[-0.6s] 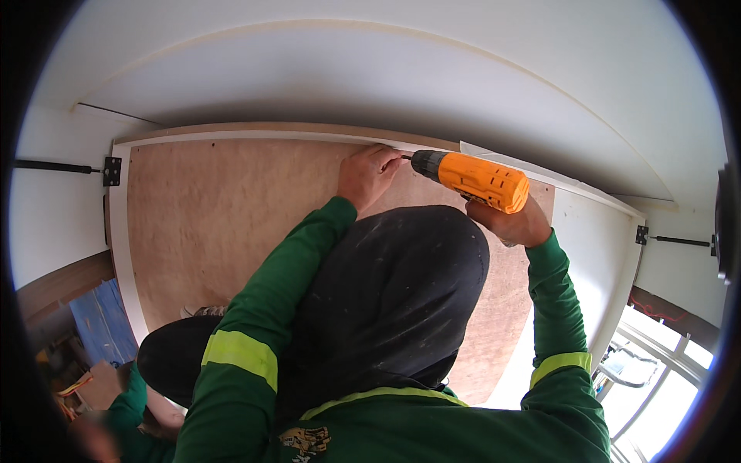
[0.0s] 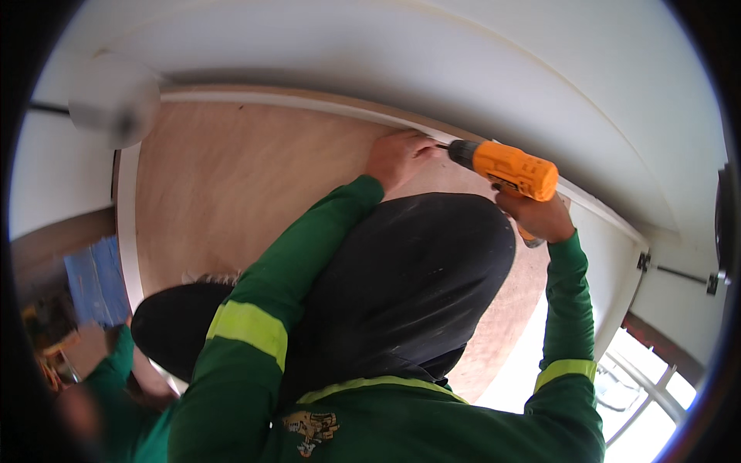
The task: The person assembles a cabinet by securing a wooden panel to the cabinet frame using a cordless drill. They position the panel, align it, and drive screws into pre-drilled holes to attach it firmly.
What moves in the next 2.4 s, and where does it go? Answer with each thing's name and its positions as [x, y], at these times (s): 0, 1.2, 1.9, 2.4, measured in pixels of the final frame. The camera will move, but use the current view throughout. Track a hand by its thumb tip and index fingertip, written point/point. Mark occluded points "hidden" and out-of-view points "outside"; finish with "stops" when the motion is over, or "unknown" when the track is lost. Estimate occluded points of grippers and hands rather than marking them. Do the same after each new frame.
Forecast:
orange cordless drill: [509, 169] [546, 118] [533, 138] [517, 157]
left hand: [436, 151]/[436, 144] [237, 390]/[237, 392] [228, 391]/[225, 392] [225, 384]/[221, 379]
right hand: [504, 201]/[499, 181] [538, 147]/[538, 122] [528, 163]/[548, 139] [509, 183]/[513, 152]

